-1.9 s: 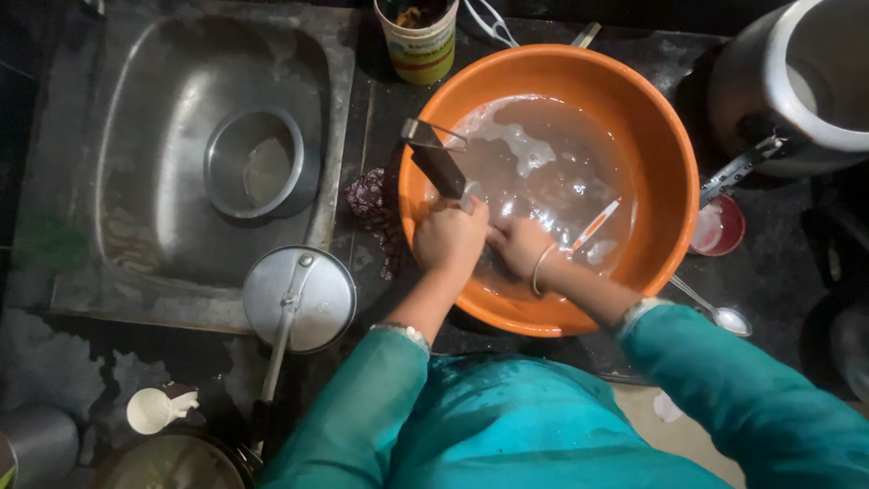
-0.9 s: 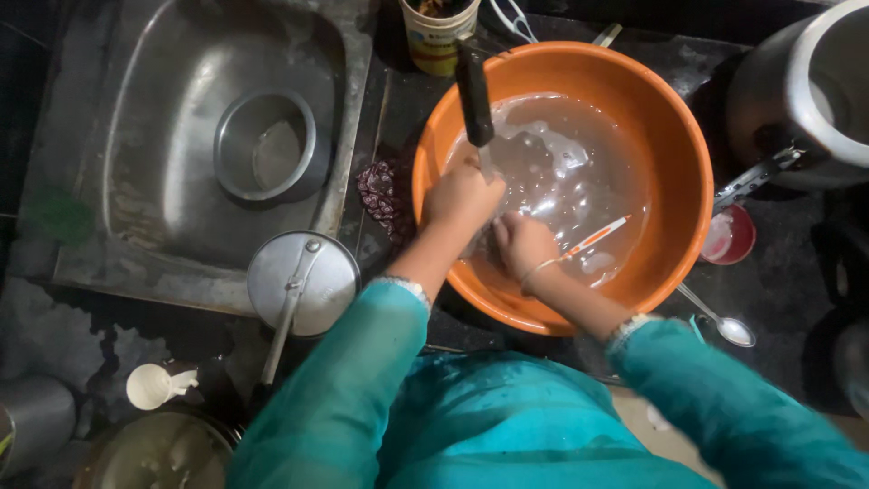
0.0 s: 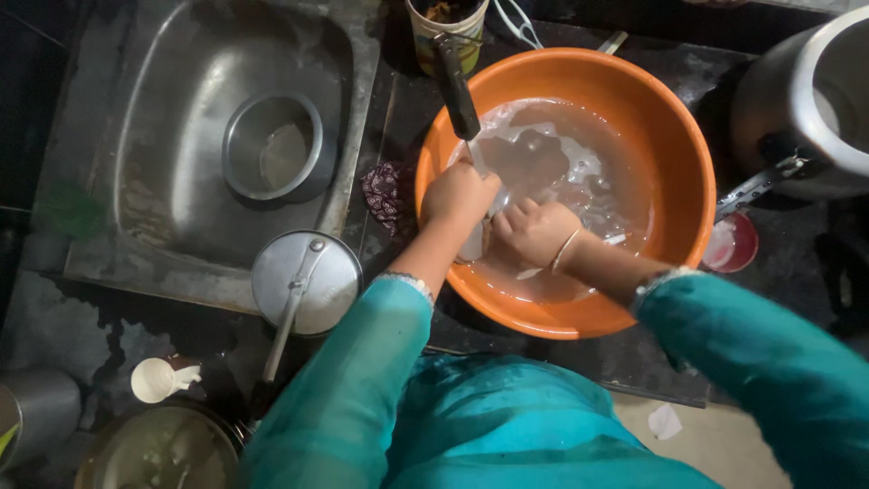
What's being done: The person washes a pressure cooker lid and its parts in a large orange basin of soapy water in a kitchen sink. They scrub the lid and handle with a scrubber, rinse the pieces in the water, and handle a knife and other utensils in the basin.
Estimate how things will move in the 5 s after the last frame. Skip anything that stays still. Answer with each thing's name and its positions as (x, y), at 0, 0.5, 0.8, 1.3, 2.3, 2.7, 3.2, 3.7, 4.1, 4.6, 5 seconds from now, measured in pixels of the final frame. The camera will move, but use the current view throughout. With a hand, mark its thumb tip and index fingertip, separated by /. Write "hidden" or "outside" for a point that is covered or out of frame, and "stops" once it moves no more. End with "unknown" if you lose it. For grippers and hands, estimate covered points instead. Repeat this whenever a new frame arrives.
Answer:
pressure cooker lid with black handle: (481, 217) (482, 192) (475, 188) (478, 180) (519, 171) (511, 177) (477, 196) (465, 190) (485, 151) (565, 154) (582, 156)
steel wool scrubber: (497, 244) (551, 272) (590, 265) stops
left hand: (491, 174)/(472, 170) (494, 163)/(466, 166) (493, 155)/(460, 165) (490, 153)/(460, 162) (453, 129)/(483, 133) (455, 145)/(487, 154) (450, 153)/(458, 162) (484, 182)/(444, 172) (524, 181)/(479, 164) (577, 215)/(531, 181) (590, 227)/(534, 198)
right hand: (509, 239)/(515, 227) (538, 245)/(542, 253) (588, 203)/(595, 207) (517, 180)/(511, 181) (591, 198)/(585, 194) (594, 194)/(591, 195) (587, 196)/(585, 197) (551, 187)/(537, 196) (526, 197)/(519, 189) (603, 197)/(597, 182) (621, 206)/(615, 190)

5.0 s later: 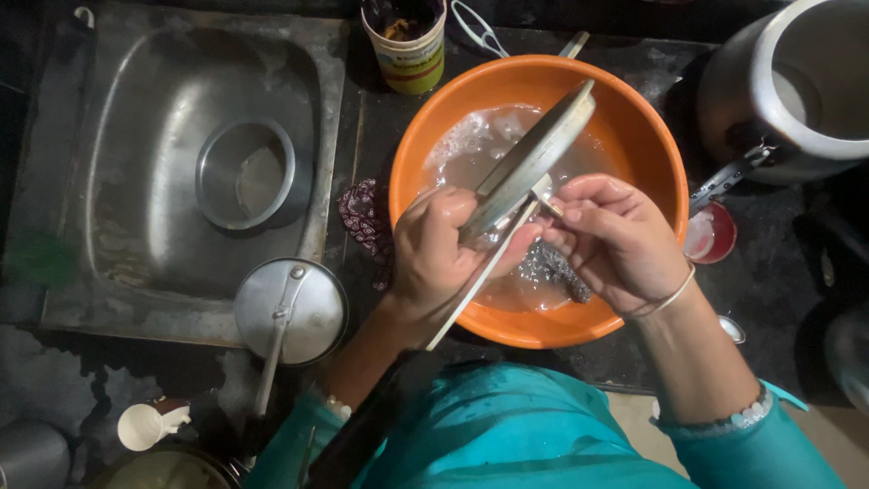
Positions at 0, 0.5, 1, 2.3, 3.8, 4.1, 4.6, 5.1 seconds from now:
pressure cooker lid with black handle: (527, 166) (506, 155) (508, 176) (472, 233) (469, 233) (469, 232) (456, 204) (457, 197)
steel wool scrubber: (557, 268) (557, 268) hidden (526, 234) (507, 257) (505, 257) (530, 268) (570, 275)
left hand: (539, 235)/(478, 213) (511, 227)/(465, 193) (509, 201)/(473, 179) (475, 220)/(457, 211) (479, 228)/(458, 212) (478, 227)/(459, 211) (468, 206)/(445, 191) (451, 195)/(429, 182)
right hand: (575, 209)/(567, 195) (580, 208)/(572, 192) (582, 202)/(571, 187) (524, 217)/(518, 207) (499, 229)/(498, 235) (498, 229)/(496, 235) (500, 239)/(500, 242) (592, 202)/(587, 206)

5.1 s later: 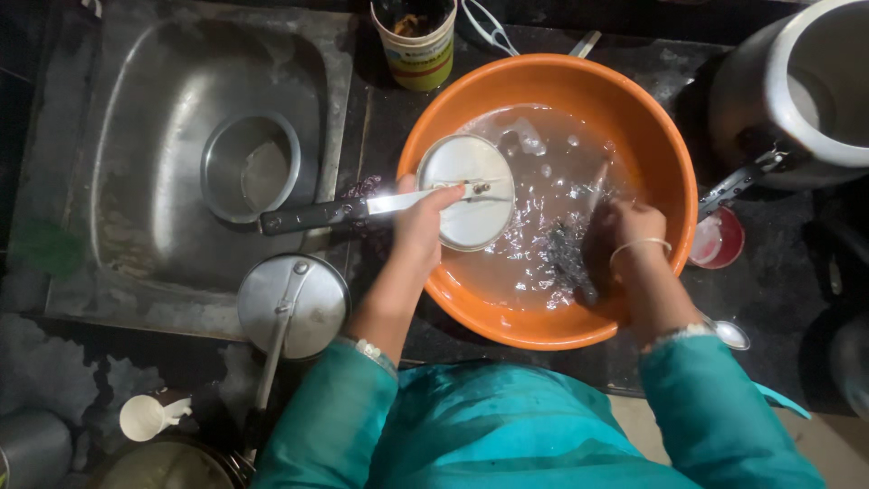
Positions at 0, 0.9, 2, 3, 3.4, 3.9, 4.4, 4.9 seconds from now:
pressure cooker lid with black handle: (466, 193) (499, 169) (532, 225) (551, 243) (532, 224) (514, 216) (503, 193) (478, 196)
steel wool scrubber: (569, 258) (569, 258) (569, 258) hidden hidden (594, 251) (628, 227) (730, 237)
left hand: (460, 190)/(438, 176) (511, 209)/(482, 202) (482, 217)/(489, 198) (470, 217)/(503, 207) (478, 227)/(478, 197) (492, 238)/(482, 193) (493, 234)/(476, 193) (487, 220)/(469, 197)
right hand: (601, 201)/(596, 205) (528, 190)/(523, 193) (584, 201)/(561, 201) (536, 228)/(526, 208) (537, 243)/(538, 228) (592, 225)/(580, 210) (601, 225)/(602, 206) (737, 202)/(737, 207)

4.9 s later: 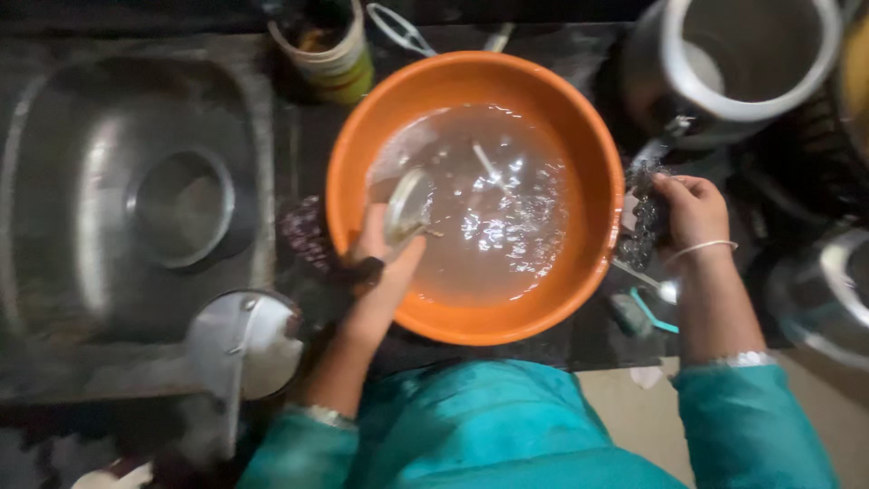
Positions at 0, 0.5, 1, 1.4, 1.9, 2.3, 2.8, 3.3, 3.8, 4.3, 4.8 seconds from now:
pressure cooker lid with black handle: (407, 213) (419, 214) (412, 218) (413, 223) (411, 223) (410, 226) (407, 229) (405, 232) (410, 232) (425, 256) (425, 252)
steel wool scrubber: (644, 220) (639, 193) (682, 204) (466, 235) (441, 235) (427, 254) (421, 255) (423, 251) (487, 274) (478, 247) (464, 241)
left hand: (420, 236)/(399, 215) (428, 224)/(402, 211) (423, 227)/(395, 215) (425, 231)/(393, 221) (425, 233)/(390, 218) (421, 222)/(395, 218) (416, 213)/(389, 207) (414, 211)/(393, 214) (411, 216)/(395, 202) (410, 216)/(403, 214) (416, 203)/(402, 222)
right hand: (658, 179)/(660, 183) (638, 203)/(649, 185) (671, 196)/(691, 190) (468, 246)/(466, 216) (440, 241)/(442, 234) (435, 242)/(430, 230) (435, 251)/(433, 243) (442, 247)/(434, 240) (471, 234)/(472, 240) (480, 251)/(476, 230) (463, 252)/(455, 229)

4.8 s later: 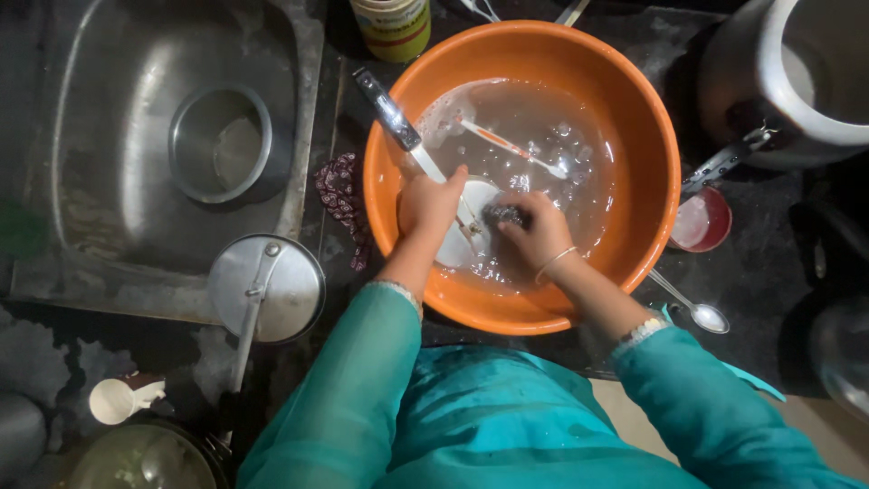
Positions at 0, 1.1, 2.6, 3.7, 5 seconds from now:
steel wool scrubber: (505, 217) (475, 224) (531, 225) (486, 225) (489, 227)
left hand: (463, 170)/(443, 189) (462, 175)/(447, 194) (474, 173)/(456, 196) (477, 172)/(455, 196) (480, 172)/(455, 203)
right hand: (502, 230)/(498, 204) (487, 230)/(475, 218) (522, 231)/(529, 211) (484, 219)/(473, 211) (485, 226)/(475, 212)

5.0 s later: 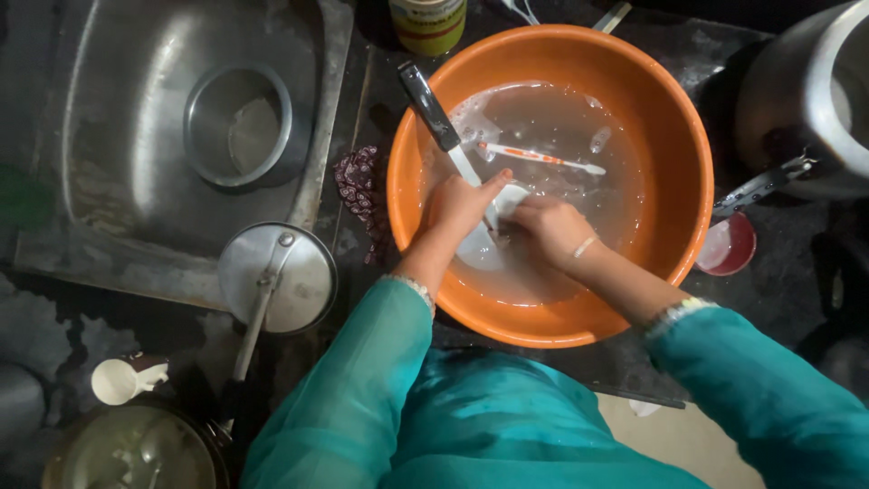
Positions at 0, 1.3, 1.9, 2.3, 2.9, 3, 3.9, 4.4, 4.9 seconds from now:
pressure cooker lid with black handle: (489, 224) (495, 227) (495, 229) (510, 206) (515, 203) (511, 207) (519, 195) (515, 211) (510, 209)
steel wool scrubber: (512, 234) (569, 219) (519, 249) (573, 213) (540, 209) (550, 209) (580, 209) (561, 209) (547, 215)
left hand: (506, 177)/(476, 206) (511, 180)/(478, 210) (506, 179)/(477, 202) (499, 167)/(490, 168) (510, 187)/(503, 196) (507, 185)/(498, 192) (511, 192)/(489, 183) (524, 221)/(519, 217) (510, 206)/(479, 211)
right hand: (508, 233)/(499, 218) (561, 223)/(565, 209) (513, 252)/(521, 239) (560, 222)/(570, 200) (540, 227)/(544, 204) (552, 221)/(553, 206) (571, 218)/(585, 200) (556, 221)/(566, 193) (546, 228)/(543, 203)

